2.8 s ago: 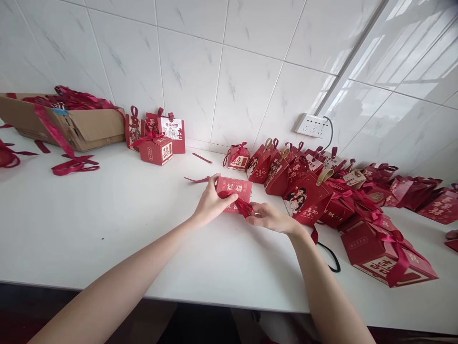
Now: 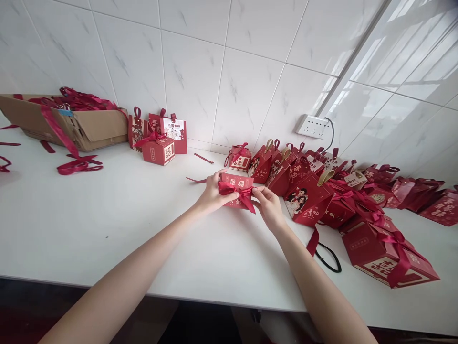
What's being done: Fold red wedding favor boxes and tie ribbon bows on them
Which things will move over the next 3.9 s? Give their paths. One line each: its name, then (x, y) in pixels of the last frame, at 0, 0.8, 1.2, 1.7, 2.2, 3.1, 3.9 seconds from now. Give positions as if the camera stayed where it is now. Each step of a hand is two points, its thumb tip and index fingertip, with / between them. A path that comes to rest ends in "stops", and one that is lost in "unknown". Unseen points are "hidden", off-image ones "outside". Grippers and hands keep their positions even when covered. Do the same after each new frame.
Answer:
left hand: (238, 193)/(226, 170) (239, 194)/(224, 178) (239, 197)/(228, 178) (237, 195)/(230, 175) (230, 196)/(217, 204) (229, 213)/(216, 214) (226, 218)/(212, 216)
right hand: (253, 188)/(252, 195) (263, 186)/(263, 188) (246, 195)/(257, 180) (245, 199)/(245, 192) stops

